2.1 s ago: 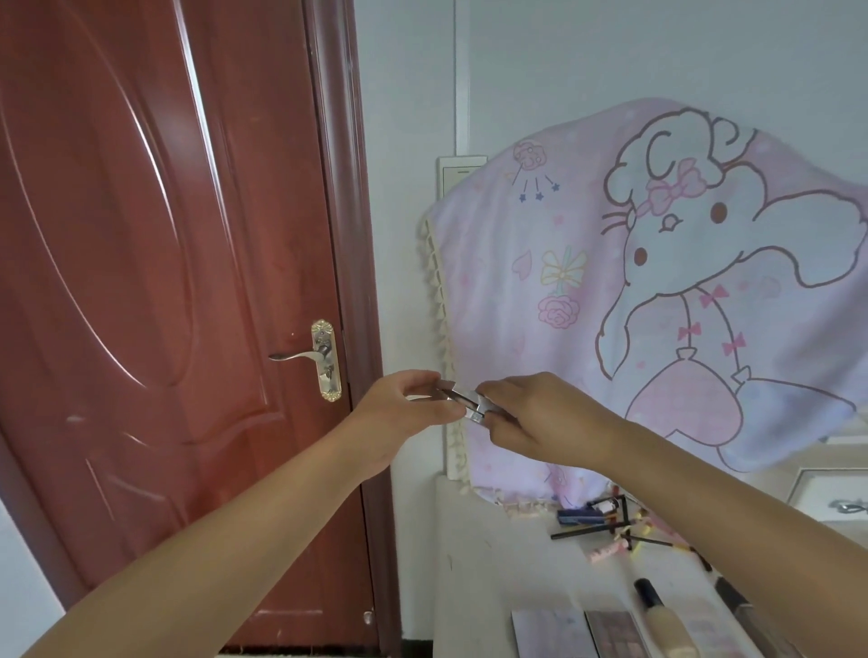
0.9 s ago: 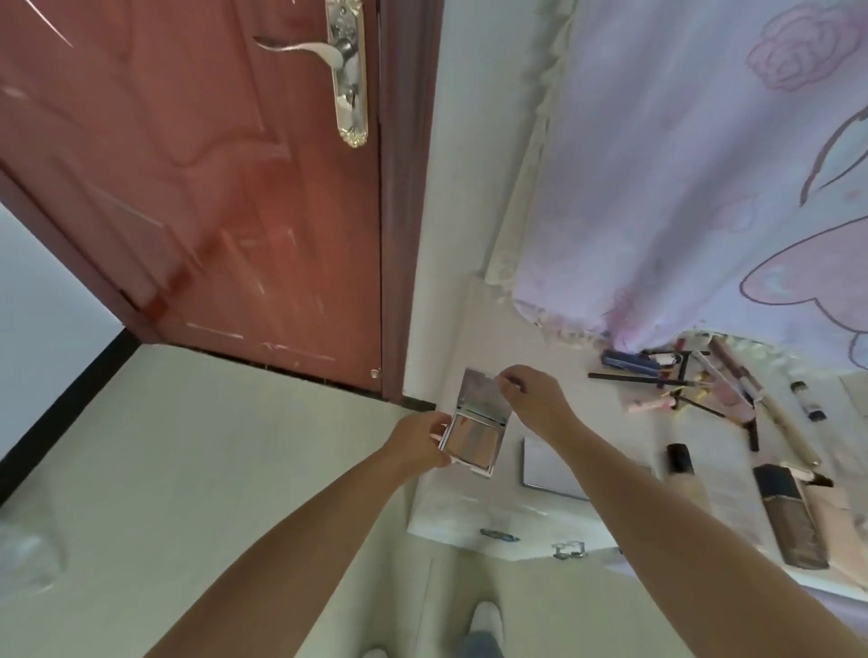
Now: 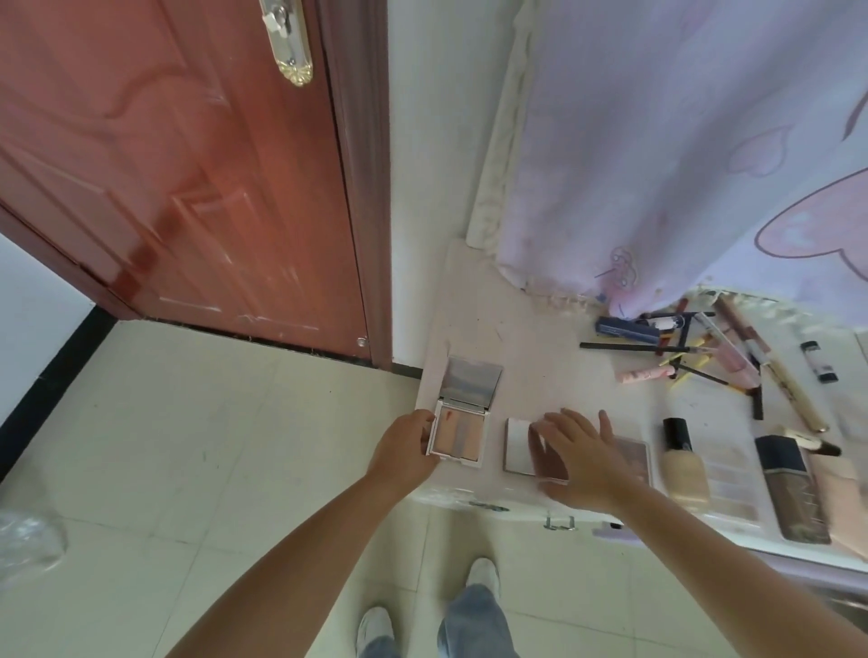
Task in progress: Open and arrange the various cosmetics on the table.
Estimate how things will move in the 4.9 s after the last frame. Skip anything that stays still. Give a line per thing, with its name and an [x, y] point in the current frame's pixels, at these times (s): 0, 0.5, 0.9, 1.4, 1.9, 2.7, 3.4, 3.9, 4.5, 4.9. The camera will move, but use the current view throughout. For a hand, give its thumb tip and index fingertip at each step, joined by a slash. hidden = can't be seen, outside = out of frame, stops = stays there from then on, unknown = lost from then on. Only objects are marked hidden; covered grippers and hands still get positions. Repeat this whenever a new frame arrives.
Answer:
small silver contour compact: [461, 418] [477, 410] stops
rectangular mirrored powder compact: [529, 448] [532, 456] [700, 447] [759, 569] [659, 465] [564, 444] [569, 444] [556, 441] [600, 456] outside
brown nine-pan eyeshadow palette: [633, 459] [633, 459] [633, 459] [633, 459] [633, 459] [633, 459] [633, 459] [633, 459] [625, 461] [863, 340]
left hand: [437, 450]/[438, 421] [486, 480]/[479, 398] [575, 443]/[646, 332] [528, 413]/[619, 316] [495, 409]/[554, 315] [529, 484]/[510, 434] [519, 473]/[495, 450] [518, 468]/[490, 445] [572, 467]/[549, 438] [840, 353]/[866, 301]
right hand: [536, 480]/[530, 422] [542, 493]/[540, 447] [649, 481]/[643, 379] [687, 428]/[641, 304] [694, 293]/[670, 293] [565, 396]/[559, 402] [553, 386]/[550, 403] [571, 377]/[557, 374] [632, 498]/[613, 442] outside

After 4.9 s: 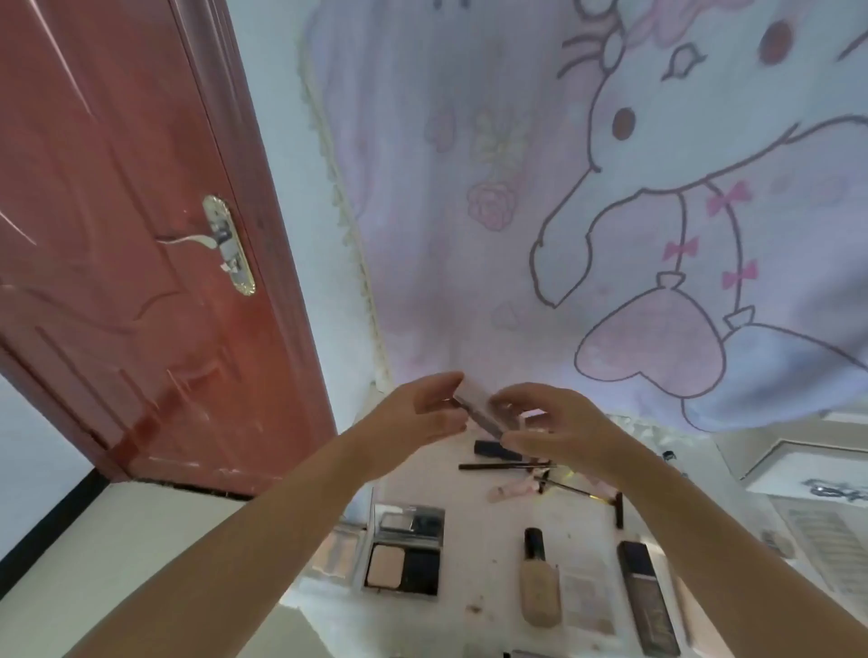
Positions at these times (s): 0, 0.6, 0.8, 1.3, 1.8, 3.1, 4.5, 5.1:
brown nine-pan eyeshadow palette: [481, 411] [517, 291] [529, 290] [495, 235] [480, 256] [530, 226] [484, 454] [475, 568]
left hand: [471, 421]/[483, 387] [482, 244]/[469, 240] [477, 259]/[493, 228] [446, 222]/[454, 215] [457, 247]/[447, 242] [492, 216]/[491, 201] [453, 481]/[477, 434] [464, 592]/[460, 558]
right hand: [489, 442]/[485, 402] [545, 271]/[536, 253] [544, 259]/[533, 232] [515, 228]/[490, 231] [491, 279]/[478, 262] [568, 248]/[562, 203] [519, 425]/[505, 433] [490, 489]/[490, 507]

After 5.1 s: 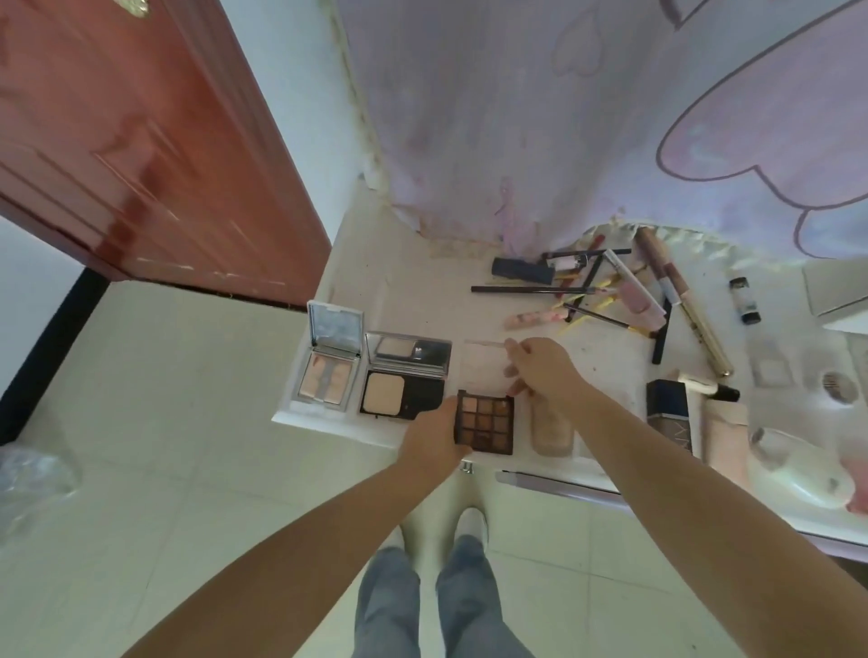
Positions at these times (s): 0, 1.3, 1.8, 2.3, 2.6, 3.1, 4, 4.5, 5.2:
beige foundation bottle with round black cap: [551, 425] [731, 287] outside [816, 166] [733, 181] [565, 329] [551, 406] [569, 418] [569, 418]
clear pastel eyeshadow palette: [609, 439] [609, 439] [609, 439] [609, 439] [609, 439] [609, 439] [609, 439] [626, 430] outside
left hand: [469, 439]/[467, 405] [664, 305]/[619, 275] [727, 235]/[735, 175] [654, 211]/[645, 144] [617, 223]/[602, 171] [530, 352]/[537, 304] [551, 430]/[547, 394] [539, 449]/[530, 374] outside
right hand: [507, 336]/[504, 354] [811, 155]/[822, 251] outside [843, 189]/outside [805, 182]/[833, 117] [637, 339]/[608, 298] [604, 471]/[588, 403] [621, 458]/[612, 394] outside

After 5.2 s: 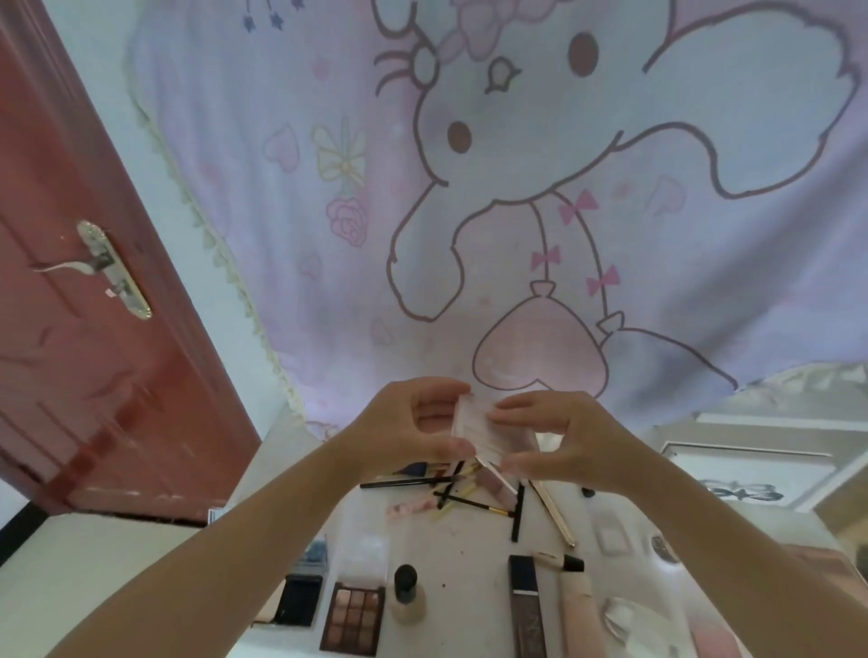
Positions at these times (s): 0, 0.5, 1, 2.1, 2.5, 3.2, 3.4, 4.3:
clear pastel eyeshadow palette: [488, 437] [480, 448] [463, 634] [450, 638] [452, 630] stops
dark square foundation bottle: [526, 606] [526, 606] [526, 606] [525, 620] [522, 586] [515, 521] [509, 519] [507, 508]
left hand: [471, 463]/[476, 389] [454, 475]/[473, 411] outside/[440, 619] [425, 655]/[416, 643] [486, 650]/[468, 604] [488, 546]/[497, 504] [474, 546]/[487, 507] [494, 532]/[491, 500]
right hand: [494, 460]/[472, 414] [492, 414]/[476, 417] [480, 541]/[486, 571] [508, 584]/[524, 567] [524, 555]/[534, 543] [542, 455]/[545, 495] [539, 456]/[545, 494] [540, 439]/[543, 468]

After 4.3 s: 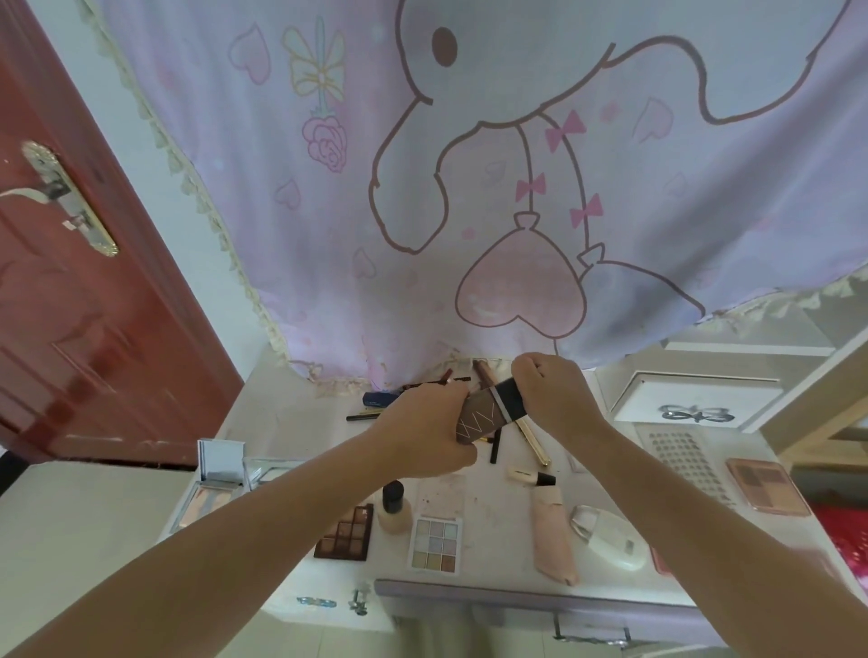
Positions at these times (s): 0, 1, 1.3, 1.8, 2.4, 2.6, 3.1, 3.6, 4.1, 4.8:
dark square foundation bottle: [488, 411] [504, 448] [516, 476] [514, 486] [506, 496] stops
peach cosmetic tube: [552, 536] [552, 536] [552, 536] [552, 536] [552, 536] [556, 532] [566, 525] [605, 563] [680, 563] [682, 465]
left hand: [475, 442]/[473, 413] [507, 467]/[481, 467] [522, 490]/[503, 478] [512, 520]/[502, 494] [504, 529]/[500, 498] [491, 538]/[483, 498] [480, 548]/[475, 534] [566, 557]/[544, 503] [616, 480]/[588, 501] [608, 418]/[601, 442]
right hand: [518, 359]/[521, 384] [520, 377]/[538, 421] [517, 404]/[534, 434] [572, 482]/[583, 503] [534, 487]/[554, 471] [537, 491]/[552, 474] [554, 490]/[564, 500] [599, 481]/[626, 535] [664, 459]/[641, 448] [655, 400]/[674, 407]

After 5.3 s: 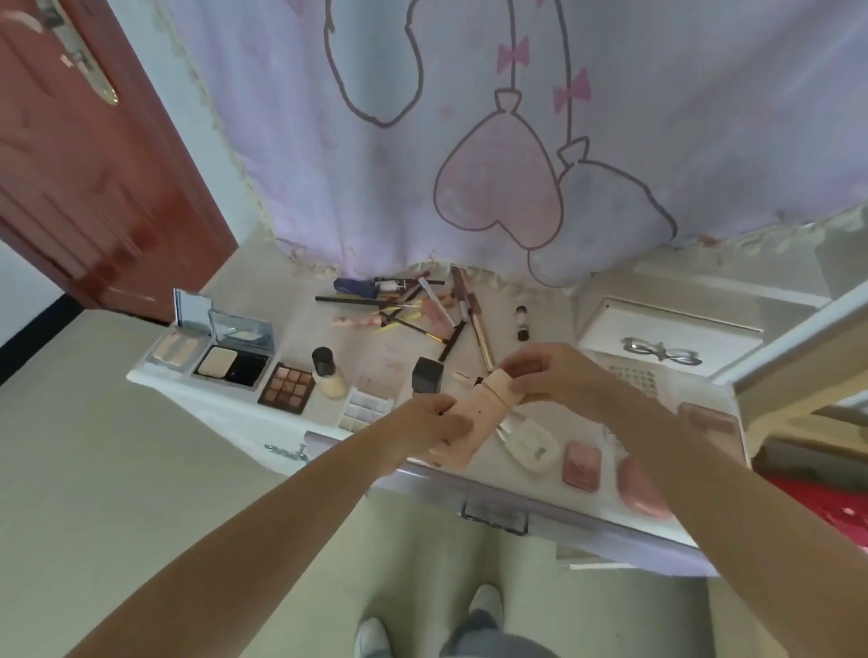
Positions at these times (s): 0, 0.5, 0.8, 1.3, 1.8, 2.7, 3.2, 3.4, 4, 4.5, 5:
peach cosmetic tube: [473, 418] [459, 436] [464, 427] [480, 424] stops
white oval bottle with clear cap: [530, 442] [530, 442] [530, 442] [530, 458] [523, 402] [574, 253] [571, 196] [569, 173] [580, 192] [551, 316] [514, 457]
left hand: [468, 422]/[474, 427] [450, 461]/[442, 444] [446, 451]/[434, 452] [449, 453]/[423, 449] [530, 438]/[497, 380] [578, 275]/[563, 254] [557, 218]/[550, 191] [561, 197]/[550, 166] [573, 215]/[570, 184] [546, 327]/[533, 323] [517, 460]/[499, 463]
right hand: [509, 391]/[493, 374] [475, 405]/[460, 407] [475, 397]/[465, 402] [506, 460]/[517, 436] [526, 372]/[530, 385] [630, 198]/[601, 208] [635, 179]/[656, 162] [623, 130]/[604, 158] [627, 187]/[619, 131] [595, 301]/[590, 296] [522, 428]/[506, 422]

